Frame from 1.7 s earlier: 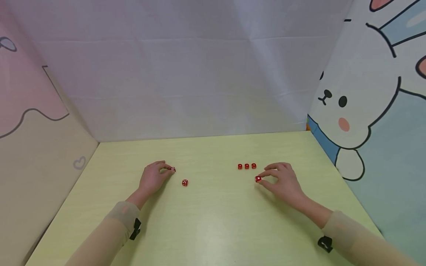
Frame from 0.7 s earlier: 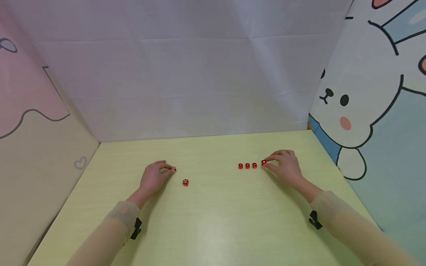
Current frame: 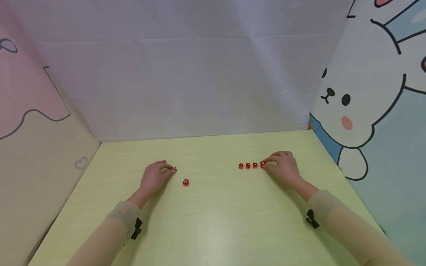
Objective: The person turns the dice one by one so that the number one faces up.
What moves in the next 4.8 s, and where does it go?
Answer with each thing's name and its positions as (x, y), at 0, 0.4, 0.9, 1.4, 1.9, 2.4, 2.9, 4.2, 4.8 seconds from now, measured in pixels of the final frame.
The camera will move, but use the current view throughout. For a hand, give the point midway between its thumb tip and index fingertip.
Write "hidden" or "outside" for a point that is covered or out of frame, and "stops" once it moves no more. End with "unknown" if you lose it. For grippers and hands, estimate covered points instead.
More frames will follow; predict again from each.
right hand: (263, 164) (263, 165) (264, 164) (266, 163) (266, 165) (263, 170) (256, 177) (221, 188) (203, 183)

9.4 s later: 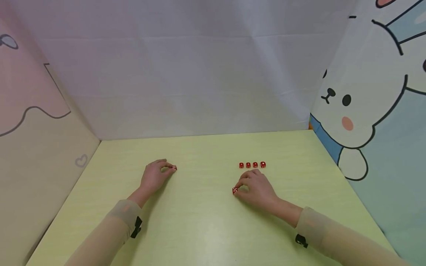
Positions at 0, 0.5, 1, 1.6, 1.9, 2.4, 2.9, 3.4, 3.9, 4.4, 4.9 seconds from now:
right hand: (235, 193) (235, 193) (236, 193) (234, 192) (234, 192) (234, 192) (233, 185) (231, 185) (231, 191) (233, 192) (236, 193)

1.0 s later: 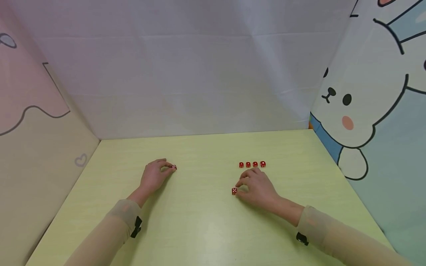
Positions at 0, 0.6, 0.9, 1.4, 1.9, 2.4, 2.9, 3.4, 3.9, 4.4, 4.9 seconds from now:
right hand: (236, 192) (234, 192) (234, 192) (234, 191) (233, 185) (231, 185) (231, 191) (233, 192) (236, 192) stops

